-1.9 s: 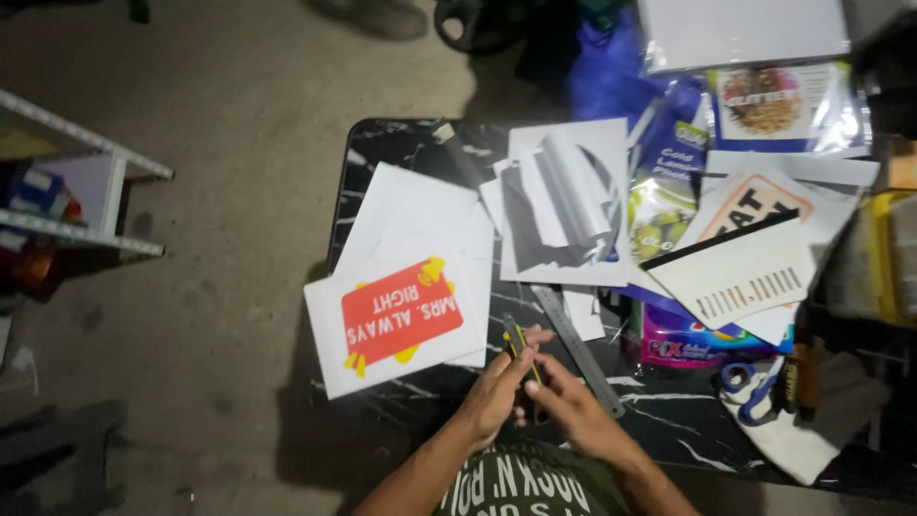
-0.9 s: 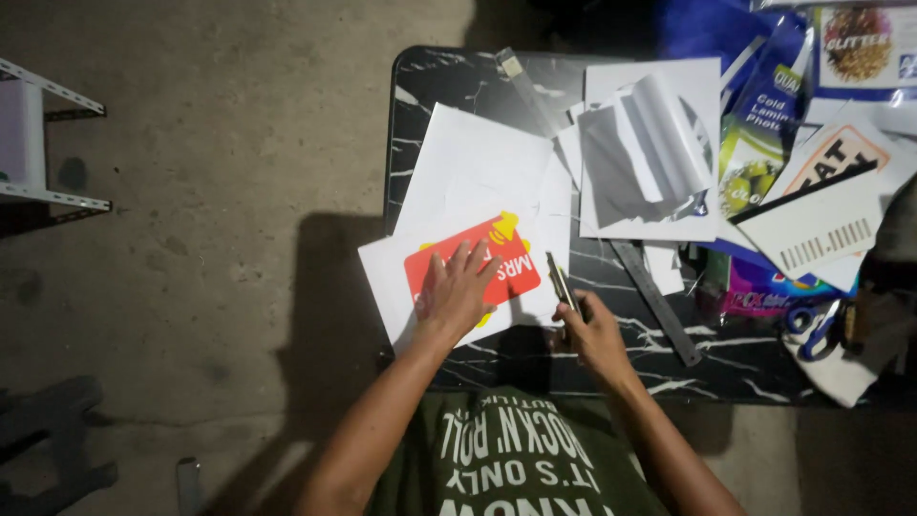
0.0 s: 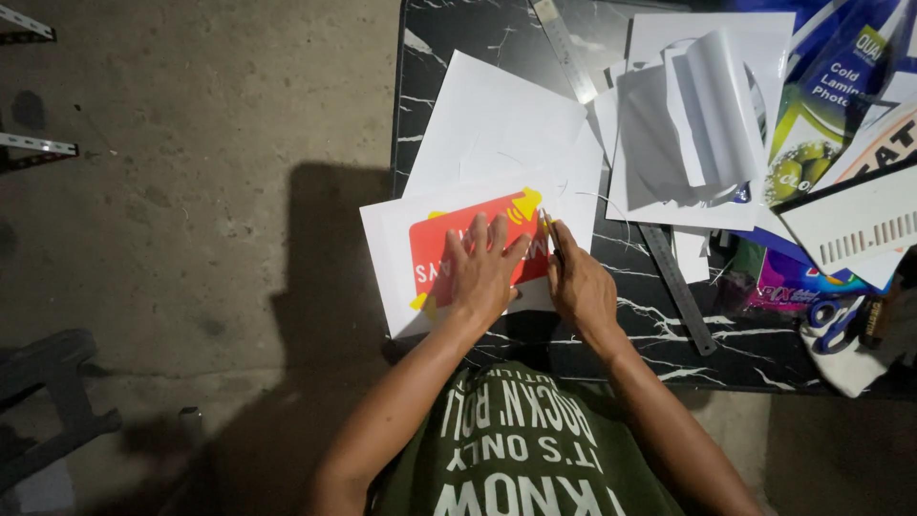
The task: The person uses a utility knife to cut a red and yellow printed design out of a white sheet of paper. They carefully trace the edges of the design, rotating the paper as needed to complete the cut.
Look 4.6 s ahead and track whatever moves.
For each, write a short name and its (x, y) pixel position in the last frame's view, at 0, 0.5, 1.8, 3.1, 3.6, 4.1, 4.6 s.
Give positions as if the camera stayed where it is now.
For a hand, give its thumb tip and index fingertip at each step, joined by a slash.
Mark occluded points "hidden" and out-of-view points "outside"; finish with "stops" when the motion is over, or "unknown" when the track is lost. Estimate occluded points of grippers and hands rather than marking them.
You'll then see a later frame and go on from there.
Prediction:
yellow and black utility knife: (553, 239) (552, 241) (552, 242) (572, 244) stops
left hand: (516, 295)/(526, 233) (519, 297)/(529, 234) (505, 279)/(528, 233) (515, 300)/(528, 239) stops
right hand: (551, 264)/(561, 221) (554, 263)/(560, 221) (557, 260)/(554, 223) (581, 265)/(573, 234) (578, 260)/(571, 230) (583, 258)/(567, 227) (588, 259)/(570, 225)

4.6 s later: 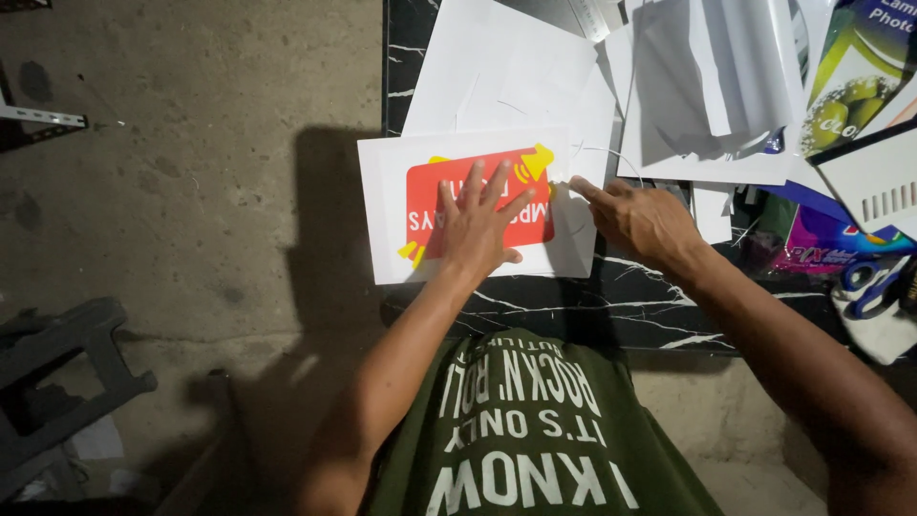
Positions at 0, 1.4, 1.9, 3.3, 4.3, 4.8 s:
yellow and black utility knife: (577, 191) (582, 197) (581, 201) (572, 213) (565, 214) (566, 219)
left hand: (520, 260)/(534, 192) (521, 259)/(534, 189) (521, 258)/(534, 187) (527, 253)/(536, 182) (529, 248)/(533, 184) (530, 236)/(533, 185)
right hand: (595, 213)/(577, 176) (593, 219)/(577, 183) (588, 221)/(578, 186) (573, 227)/(579, 195) (563, 230)/(578, 200) (561, 235)/(580, 200)

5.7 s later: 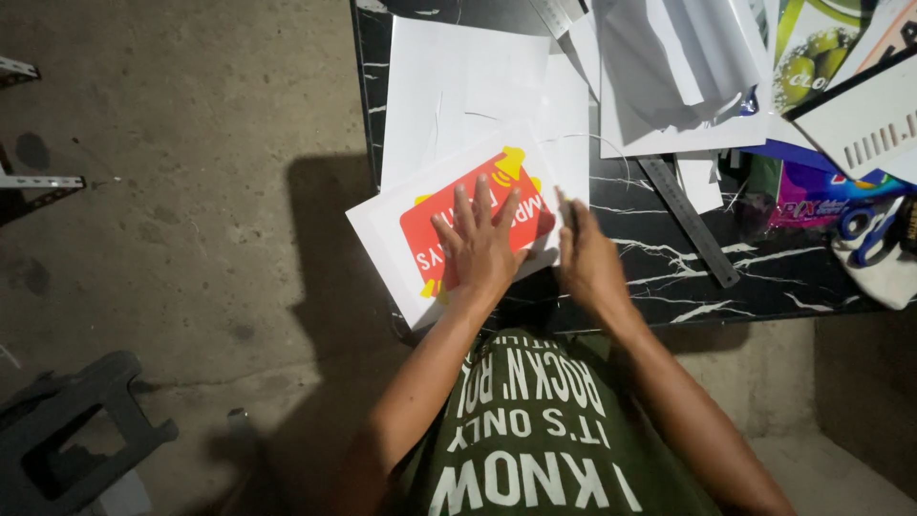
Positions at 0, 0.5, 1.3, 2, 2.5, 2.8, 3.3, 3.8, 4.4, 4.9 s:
yellow and black utility knife: (566, 214) (565, 220) (561, 223) (561, 224) (561, 226) (562, 227) (564, 230) (565, 234) (567, 239) (570, 246)
right hand: (562, 228)/(572, 201) (574, 243)/(575, 210) (567, 242)/(562, 208) (567, 243)/(558, 206) (566, 246)/(558, 210) (568, 248)/(561, 211) (571, 251)/(564, 215) (571, 257)/(566, 219) (574, 263)/(571, 228) (572, 268)/(572, 233)

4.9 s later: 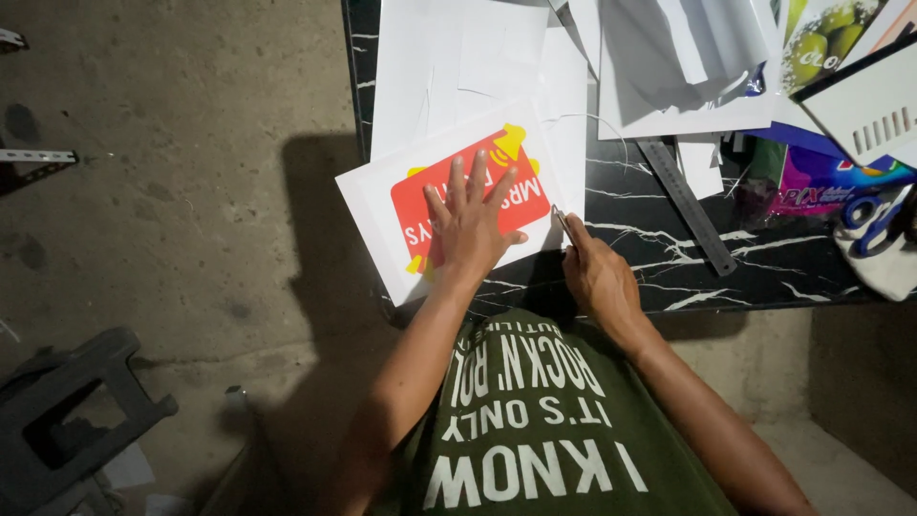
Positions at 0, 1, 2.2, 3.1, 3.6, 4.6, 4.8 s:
yellow and black utility knife: (567, 229) (610, 219) (553, 124) (535, 110) (534, 112) (524, 116) (525, 116)
left hand: (526, 241)/(513, 167) (468, 202)/(432, 144) (455, 213)/(441, 180) (508, 232)/(494, 157) stops
right hand: (569, 253)/(569, 217) (602, 233)/(600, 229) (557, 142)/(556, 118) (550, 129)/(542, 109) (550, 128)/(541, 108) (545, 120)/(521, 100) (549, 121)/(523, 101)

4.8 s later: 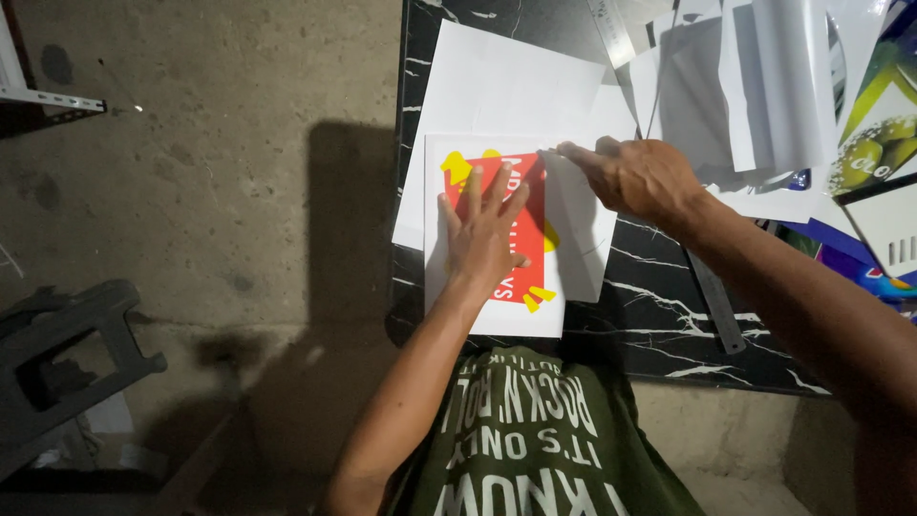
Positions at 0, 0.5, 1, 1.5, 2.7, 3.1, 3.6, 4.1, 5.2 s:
yellow and black utility knife: (565, 155) (567, 157) (568, 160) (565, 164) (565, 173) (563, 173) (560, 174) (559, 175) (555, 186)
left hand: (524, 268)/(524, 187) (526, 266)/(525, 185) (525, 268)/(526, 185) (525, 269)/(526, 183) (519, 261)/(529, 180) (515, 258)/(530, 179) (502, 249)/(531, 179) (492, 240)/(530, 178) (494, 238)/(531, 178)
right hand: (588, 165)/(565, 140) (581, 178)/(565, 146) (581, 183)/(567, 149) (580, 186)/(569, 154) (573, 196)/(567, 170) (572, 195)/(565, 172) (566, 194)/(564, 167) (566, 197)/(566, 171) (561, 207)/(562, 178)

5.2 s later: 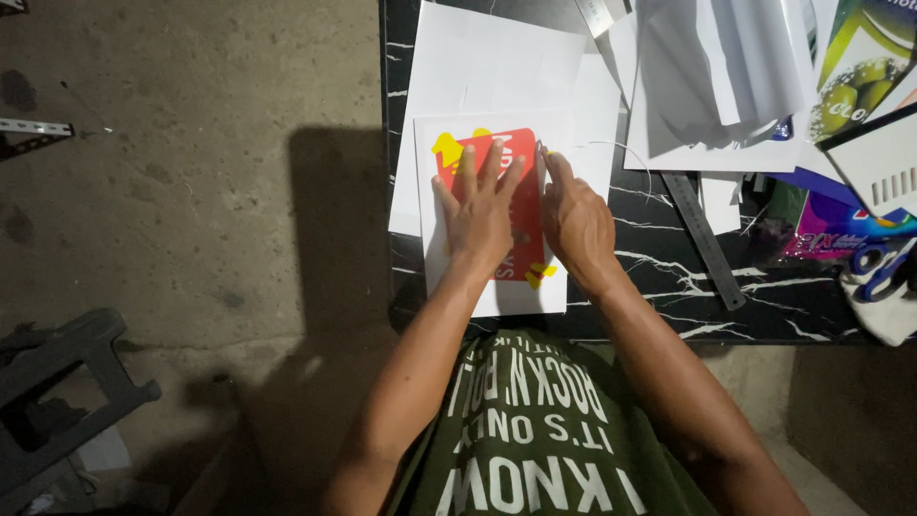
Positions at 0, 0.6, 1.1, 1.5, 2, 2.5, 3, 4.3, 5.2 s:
yellow and black utility knife: (546, 163) (545, 167) (545, 174) (544, 179) (544, 186) (544, 194) (546, 200) (570, 210) (563, 206)
left hand: (488, 224)/(520, 159) (495, 220)/(519, 159) (489, 220)/(520, 154) (499, 224)/(520, 154) (509, 229)/(521, 152) (510, 230)/(521, 152) (515, 230)/(519, 151) (525, 240)/(519, 152) (522, 241)/(519, 152)
right hand: (553, 185)/(551, 155) (553, 184)/(551, 161) (554, 195)/(553, 167) (552, 200)/(554, 170) (552, 207)/(553, 178) (549, 214)/(555, 184) (550, 222)/(554, 191) (573, 231)/(576, 200) (571, 229)/(567, 192)

